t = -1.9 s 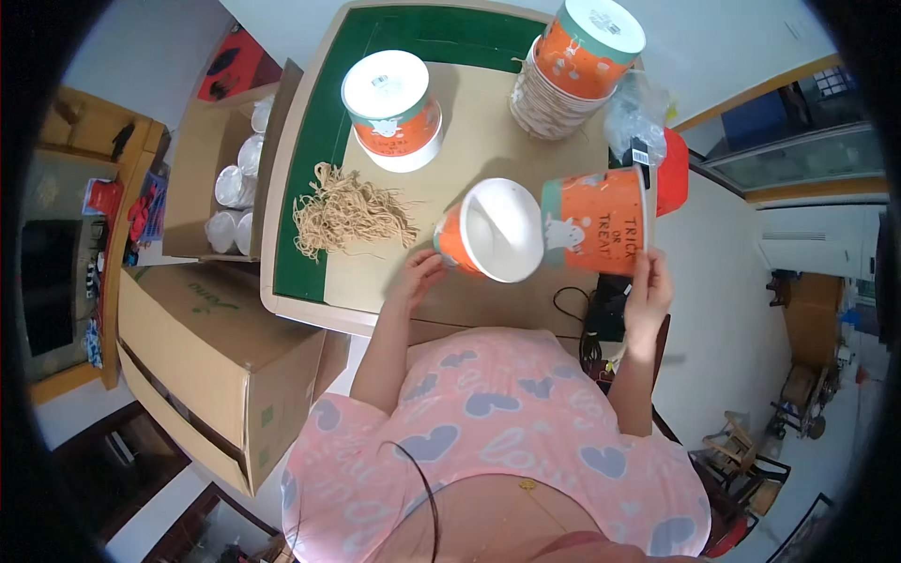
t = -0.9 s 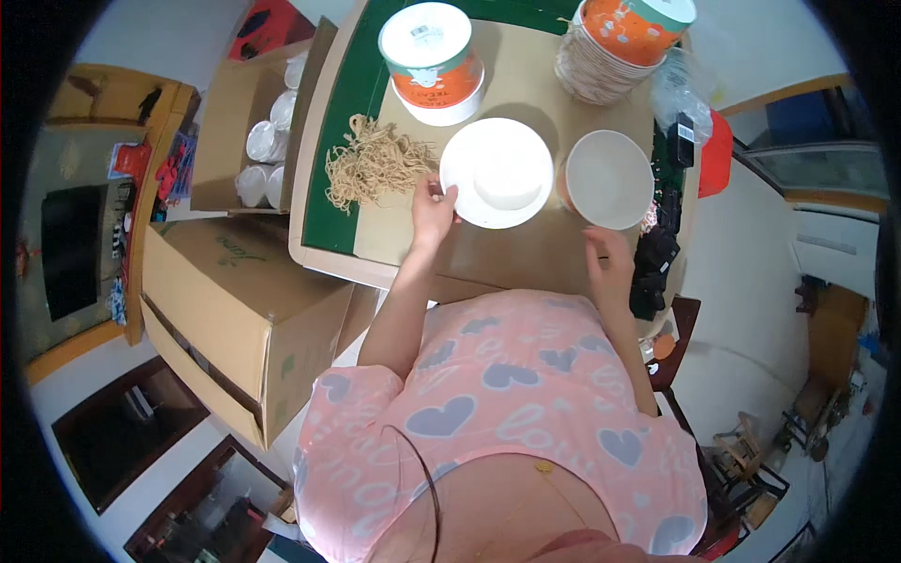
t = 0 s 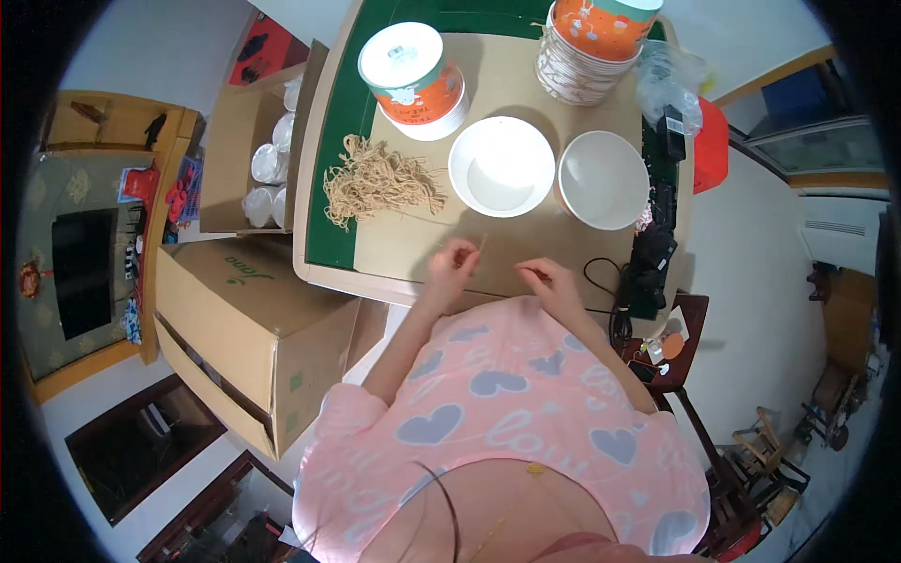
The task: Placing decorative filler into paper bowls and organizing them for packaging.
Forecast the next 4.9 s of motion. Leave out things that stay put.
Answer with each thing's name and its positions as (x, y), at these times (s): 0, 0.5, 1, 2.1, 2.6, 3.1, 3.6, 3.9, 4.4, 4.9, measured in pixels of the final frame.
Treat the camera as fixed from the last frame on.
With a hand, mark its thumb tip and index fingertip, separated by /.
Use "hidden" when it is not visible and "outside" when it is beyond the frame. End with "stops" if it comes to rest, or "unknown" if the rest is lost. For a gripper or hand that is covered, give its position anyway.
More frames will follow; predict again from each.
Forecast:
orange paper bucket with white inside: (501, 167) (501, 167) (501, 167) (482, 188) (482, 192) (482, 192) (478, 188) (479, 190) (484, 186) (487, 182)
strand of tan twine: (481, 245) (524, 246) (525, 256) (530, 231) (537, 227) (538, 228) (528, 205) (527, 206) (531, 206) (524, 214)
left hand: (475, 257)/(473, 256) (506, 259)/(506, 256) (433, 261)/(433, 259) (509, 220)/(502, 228) (532, 226)/(525, 231) (531, 228)/(529, 219) (509, 224)/(517, 197) (509, 227)/(517, 198) (512, 222)/(520, 187) (514, 220)/(515, 214)
right hand: (524, 272)/(520, 265) (544, 233)/(538, 234) (665, 227)/(657, 229) (541, 238)/(539, 236) (539, 235)/(540, 233) (544, 232)/(544, 231) (534, 213)/(537, 210) (532, 210)/(535, 208) (537, 210)/(536, 210) (529, 218)/(531, 217)

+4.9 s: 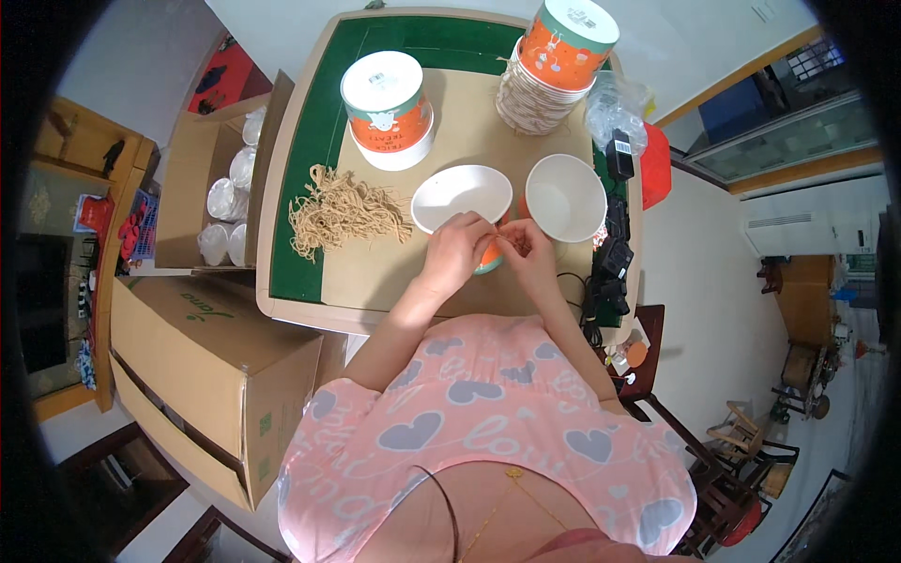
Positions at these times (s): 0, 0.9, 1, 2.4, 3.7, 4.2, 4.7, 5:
orange paper bucket with white inside: (462, 204) (460, 208) (460, 208) (462, 206) (457, 225) (449, 231) (440, 235) (440, 235)
strand of tan twine: (497, 234) (494, 229) (494, 229) (490, 228) (496, 254) (496, 241) (499, 241) (516, 243)
left hand: (489, 239)/(490, 233) (481, 237)/(489, 221) (481, 237)/(489, 221) (480, 241)/(490, 225) (486, 242)/(485, 243) (491, 247)/(489, 239) (495, 251)/(499, 238) (506, 253)/(502, 253)
right hand: (501, 238)/(503, 237) (498, 233)/(504, 232) (498, 233)/(505, 232) (500, 230)/(503, 230) (509, 250)/(510, 246) (499, 249)/(500, 227) (505, 248)/(506, 241) (530, 240)/(531, 235)

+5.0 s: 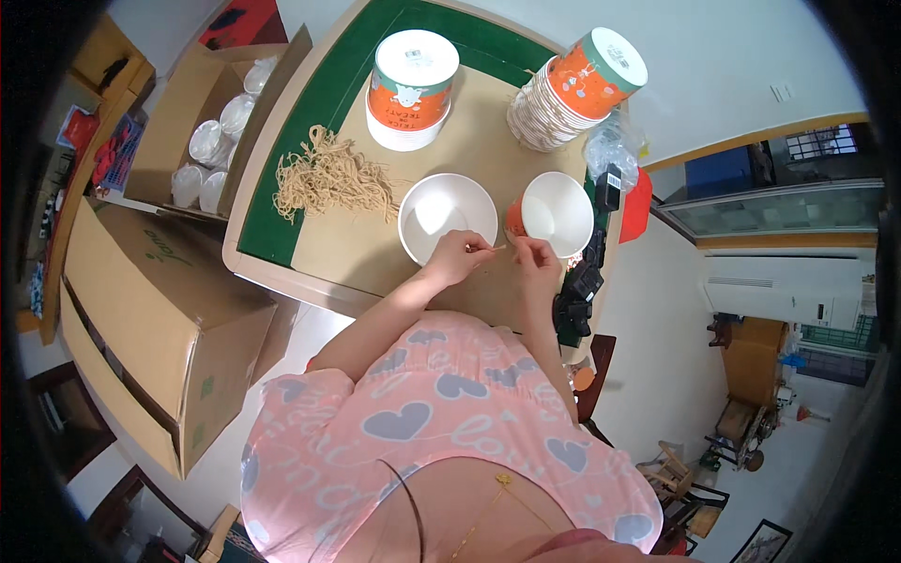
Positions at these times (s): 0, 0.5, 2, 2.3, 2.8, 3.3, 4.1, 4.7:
strand of tan twine: (503, 246) (500, 250) (472, 243) (473, 251) (481, 249) (485, 251) (480, 252) (468, 247)
left hand: (490, 255)/(486, 254) (491, 255)/(486, 253) (475, 235)/(465, 251) (477, 242)/(469, 250) (477, 242)/(475, 236) (479, 264)/(479, 259) (476, 252)/(475, 247) (462, 245)/(459, 243)
right hand: (517, 246)/(519, 242) (510, 249)/(512, 244) (477, 252)/(481, 248) (477, 257)/(480, 254) (484, 253)/(486, 254) (490, 253)/(486, 251) (486, 253)/(480, 253) (471, 259)/(476, 249)

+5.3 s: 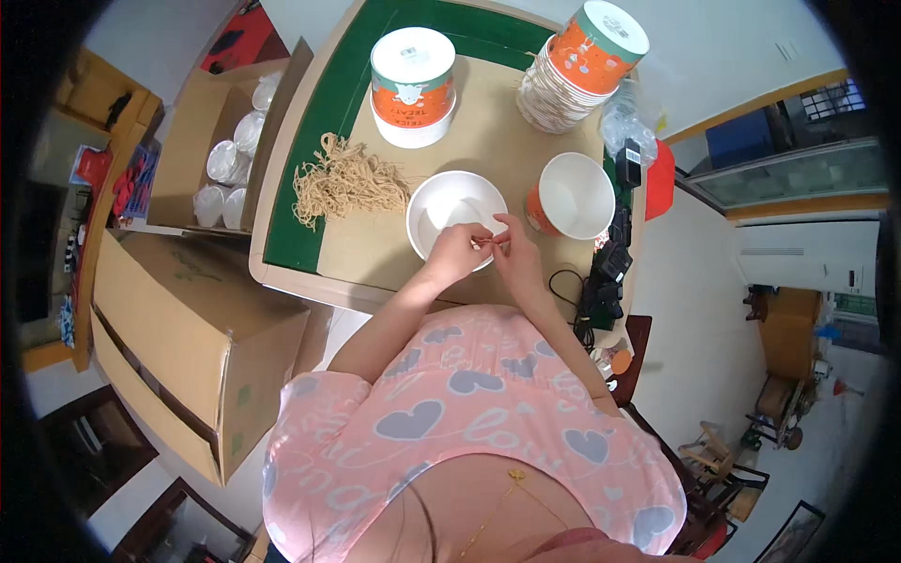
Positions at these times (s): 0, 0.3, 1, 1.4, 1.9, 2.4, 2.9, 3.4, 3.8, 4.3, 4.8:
orange paper bucket with white inside: (456, 217) (456, 217) (456, 217) (456, 217) (458, 227) (453, 227) (453, 227) (453, 227) (453, 227) (462, 222) (497, 226)
strand of tan twine: (490, 241) (492, 241) (485, 238) (485, 237) (485, 239) (490, 238) (498, 242) (504, 245) (504, 250) (465, 220) (445, 181)
left hand: (489, 245)/(490, 238) (486, 242)/(486, 240) (483, 239)/(483, 236) (482, 234)/(481, 233) (478, 224)/(470, 225) (484, 235)/(494, 222) (493, 252)/(492, 254) (497, 251)/(493, 251) (501, 248)/(497, 253) (416, 227)/(414, 229) (409, 185)/(415, 175)
right hand: (495, 245)/(498, 218) (495, 245)/(499, 218) (487, 244)/(492, 242) (487, 244)/(491, 240) (493, 247)/(500, 247) (496, 247)/(500, 246) (505, 243)/(506, 238) (507, 249)/(508, 244) (502, 253)/(507, 250) (520, 216)/(520, 214) (512, 152)/(506, 145)

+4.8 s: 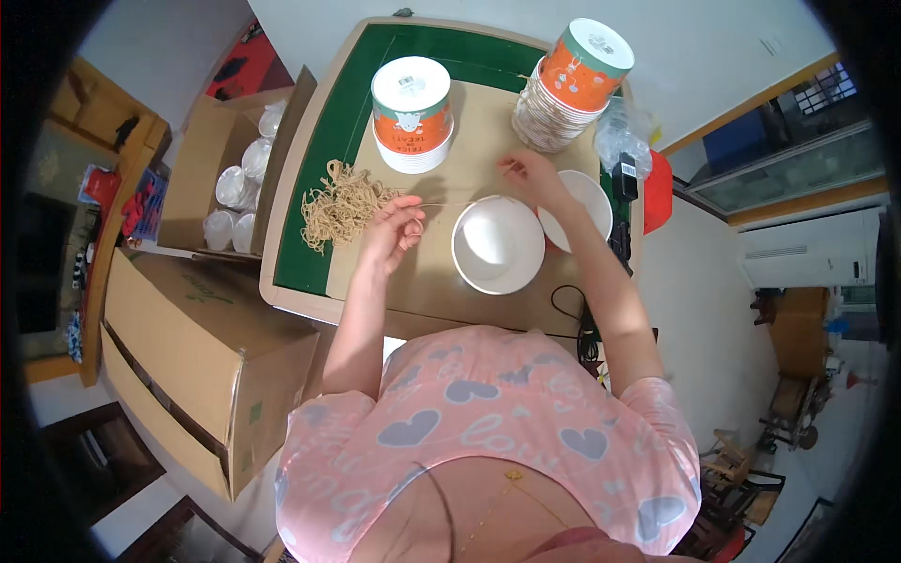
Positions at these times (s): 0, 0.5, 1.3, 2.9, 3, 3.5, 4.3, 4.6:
strand of tan twine: (445, 204) (438, 247) (449, 242) (448, 247) (448, 247) (449, 247) (475, 230) (475, 232)
left hand: (411, 209)/(416, 199) (433, 272)/(443, 266) (501, 281)/(502, 305) (499, 285)/(503, 281) (498, 286)/(502, 281) (499, 284)/(501, 282) (505, 308)/(500, 292) (502, 305)/(500, 294)
right hand: (508, 173)/(501, 166) (502, 284)/(491, 281) (501, 306)/(505, 292) (514, 295)/(511, 296) (513, 295)/(510, 296) (513, 292)/(511, 289) (509, 277)/(506, 280) (511, 273)/(509, 277)

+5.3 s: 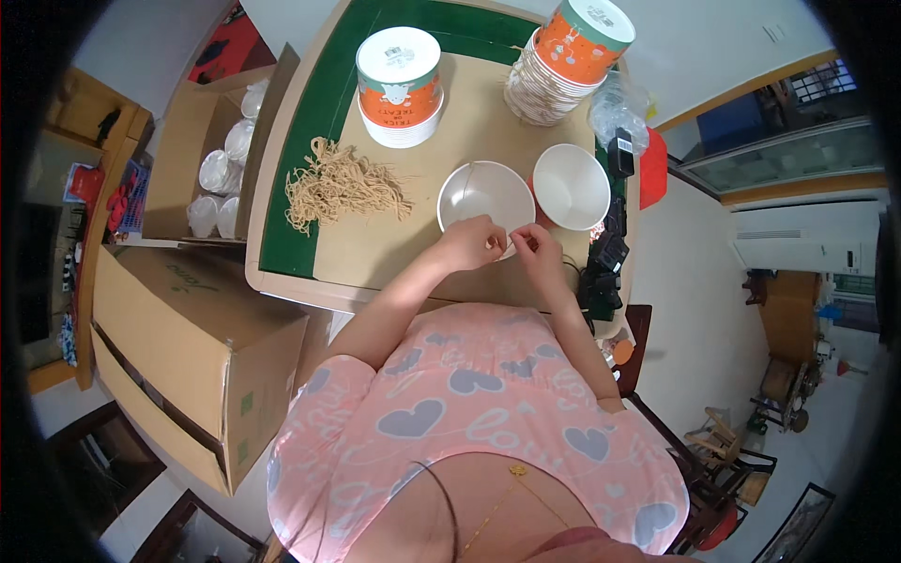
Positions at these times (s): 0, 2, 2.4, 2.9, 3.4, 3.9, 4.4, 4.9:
strand of tan twine: (466, 196) (462, 199) (446, 204) (444, 205) (442, 207) (444, 206) (452, 198) (452, 198)

